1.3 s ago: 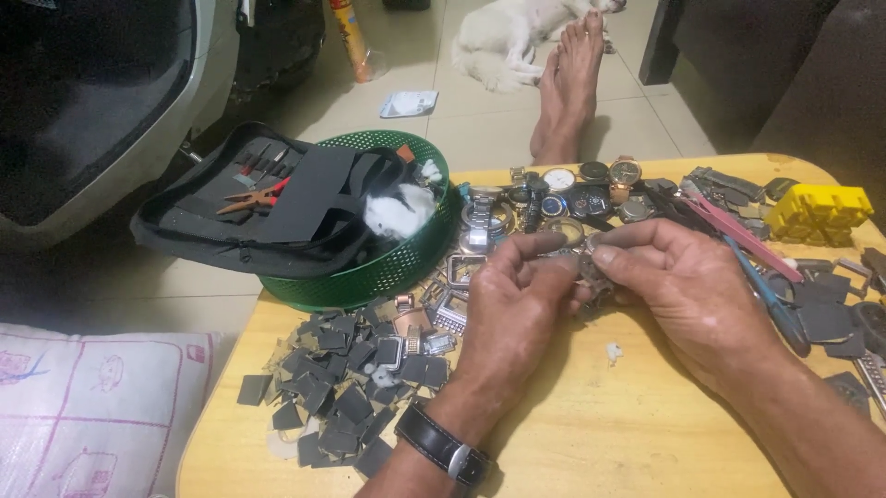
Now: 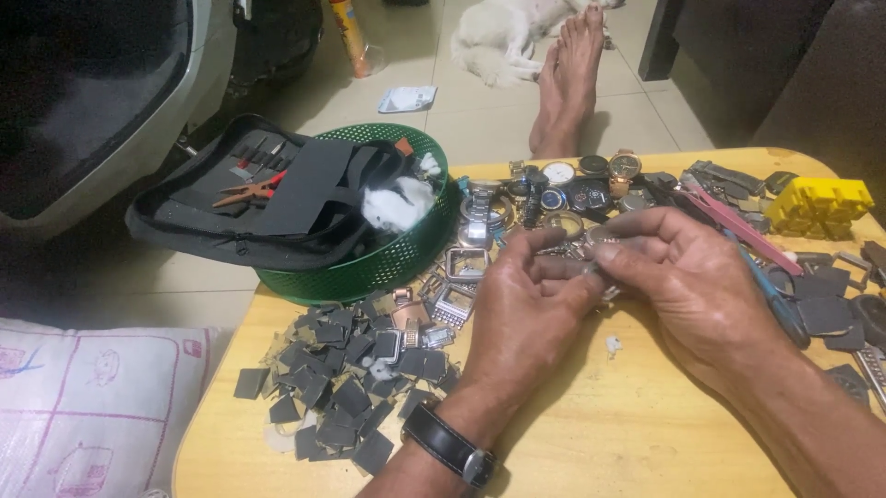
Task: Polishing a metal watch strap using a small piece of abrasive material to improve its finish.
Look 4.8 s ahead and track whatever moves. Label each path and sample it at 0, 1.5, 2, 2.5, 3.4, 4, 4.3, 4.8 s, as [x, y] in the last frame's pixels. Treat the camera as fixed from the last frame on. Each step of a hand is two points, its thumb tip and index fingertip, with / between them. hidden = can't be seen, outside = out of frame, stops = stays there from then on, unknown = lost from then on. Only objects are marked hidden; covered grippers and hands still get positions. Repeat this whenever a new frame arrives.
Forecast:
left hand: [594, 286]/[560, 238] [572, 269]/[588, 297] [569, 265]/[586, 264] [575, 281]/[589, 275] [597, 276]/[599, 270] [588, 270]/[593, 260] stops
right hand: [611, 259]/[611, 224] [638, 233]/[625, 225] [601, 268]/[593, 252] [601, 258]/[607, 240] [617, 243]/[617, 221] [617, 246]/[616, 221] stops

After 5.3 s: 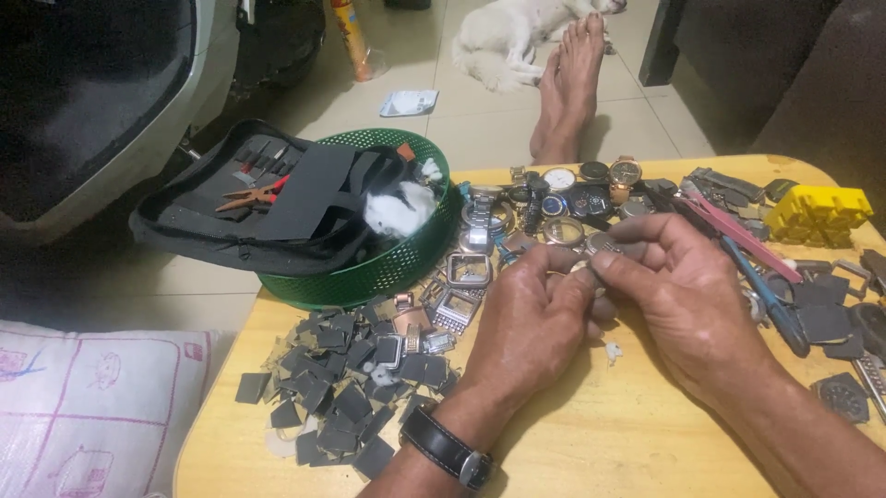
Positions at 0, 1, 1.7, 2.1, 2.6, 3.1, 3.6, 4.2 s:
right hand: [611, 264]/[612, 230] [605, 262]/[606, 238] [608, 261]/[615, 239] [613, 251]/[623, 227] [608, 269]/[611, 226] [611, 263]/[611, 237] [625, 251]/[622, 226] [613, 265]/[610, 242]

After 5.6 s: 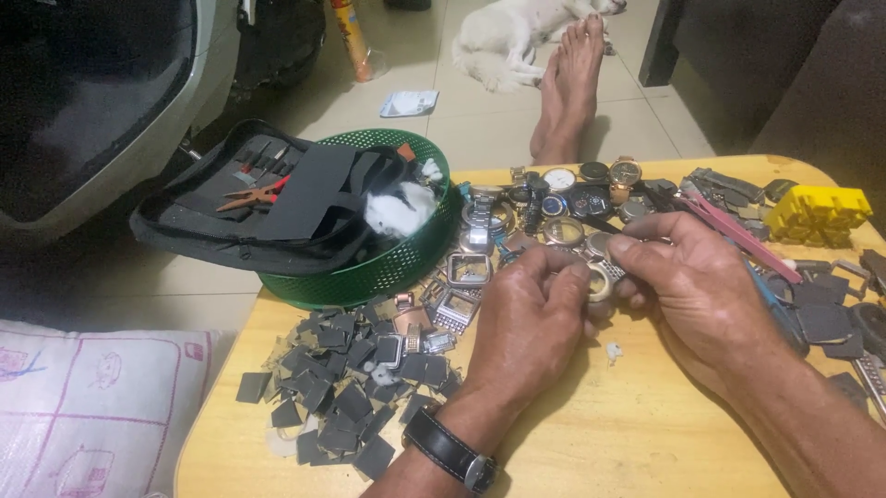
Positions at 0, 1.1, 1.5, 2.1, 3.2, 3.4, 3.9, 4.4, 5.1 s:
left hand: [583, 276]/[590, 275] [571, 276]/[571, 242] [584, 283]/[567, 229] [583, 287]/[554, 222] [564, 290]/[543, 227] [566, 286]/[554, 232] stops
right hand: [627, 248]/[625, 227] [610, 271]/[606, 232] [615, 263]/[612, 234] [620, 262]/[615, 231] [616, 271]/[615, 237] [605, 275]/[604, 244] [612, 275]/[605, 240] [610, 288]/[601, 250] [617, 267]/[611, 248]

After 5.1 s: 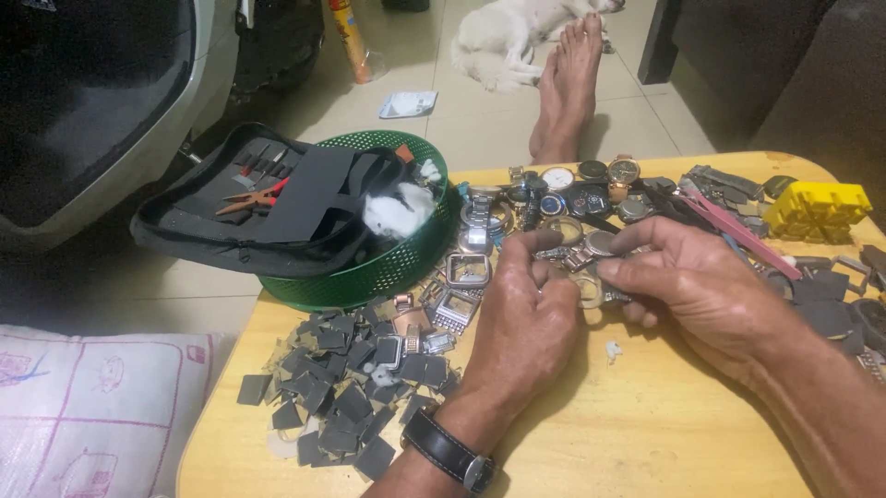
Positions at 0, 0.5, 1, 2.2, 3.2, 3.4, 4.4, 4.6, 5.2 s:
right hand: [617, 267]/[610, 248] [614, 269]/[609, 250] [612, 284]/[600, 249] [604, 294]/[596, 258] [607, 301]/[598, 273] [608, 289]/[604, 264] [608, 291]/[602, 264] [606, 296]/[594, 259] [620, 270]/[609, 253]

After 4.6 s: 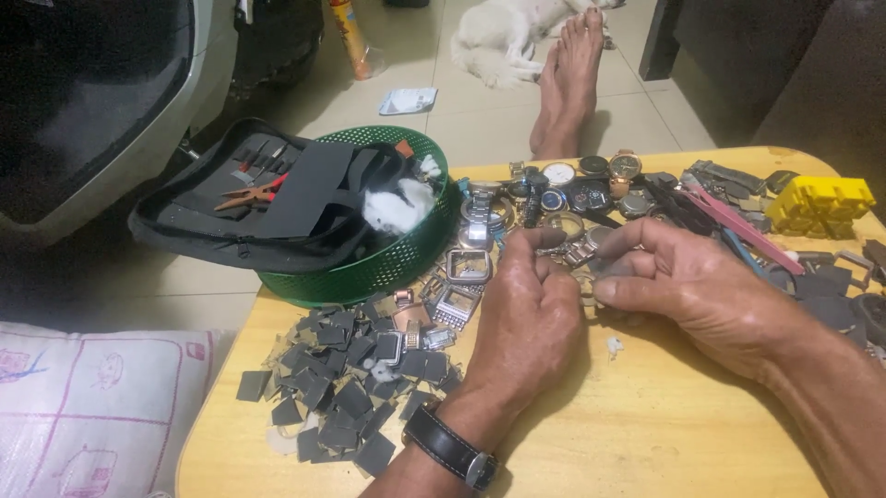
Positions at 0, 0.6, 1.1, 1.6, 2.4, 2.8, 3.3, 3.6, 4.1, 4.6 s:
gold-bezel watch with metal link strap: [584, 285] [587, 285] [587, 286] [580, 283] [582, 282] [581, 279] [596, 290] [608, 289] [614, 287] [589, 264]
small piece of dark sandpaper: hidden hidden hidden [597, 266] [627, 244] [607, 244] [590, 263] [593, 263] hidden hidden
left hand: [556, 276]/[562, 237] [559, 281]/[559, 234] [557, 282]/[557, 234] [555, 280]/[555, 233] [560, 277]/[557, 232] [558, 273]/[557, 234] [568, 285]/[569, 235] [588, 289]/[583, 240] [596, 292]/[577, 239] [572, 279]/[561, 239]
right hand: [606, 293]/[594, 256] [620, 267]/[609, 250] [615, 268]/[606, 249] [615, 284]/[600, 242] [627, 258]/[615, 247] [642, 236]/[613, 244] [607, 283]/[591, 267] [610, 274]/[601, 262] [617, 265]/[600, 251] [618, 267]/[605, 237]

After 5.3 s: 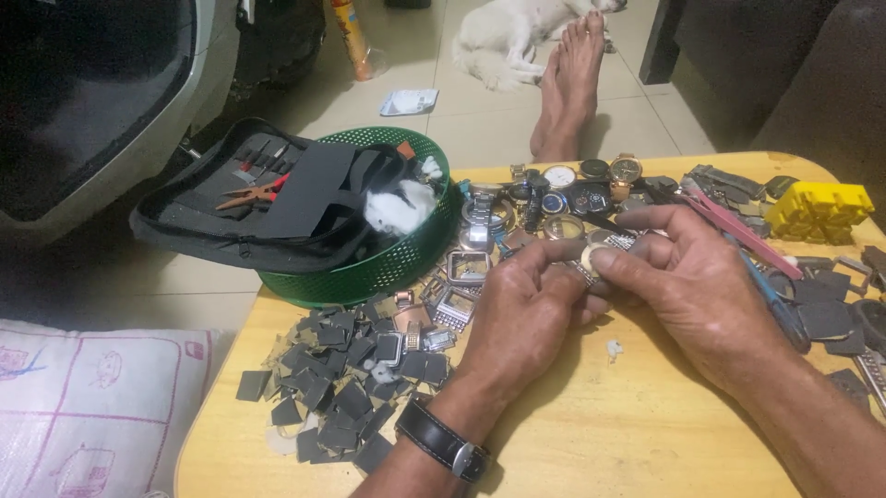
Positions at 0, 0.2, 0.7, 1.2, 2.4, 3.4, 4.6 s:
gold-bezel watch with metal link strap: [598, 261] [600, 263] [599, 260] [608, 275] [595, 268] [600, 271] [611, 280]
left hand: [570, 281]/[582, 252] [568, 282]/[585, 253] [567, 278]/[582, 252] [569, 282]/[592, 257] [570, 270]/[561, 231] [563, 273]/[548, 231] [571, 279]/[563, 232]
right hand: [615, 255]/[620, 214] [605, 264]/[615, 219] [619, 247]/[615, 235] [617, 265]/[613, 252] [597, 261]/[595, 238] [623, 257]/[606, 245] [618, 256]/[602, 234]

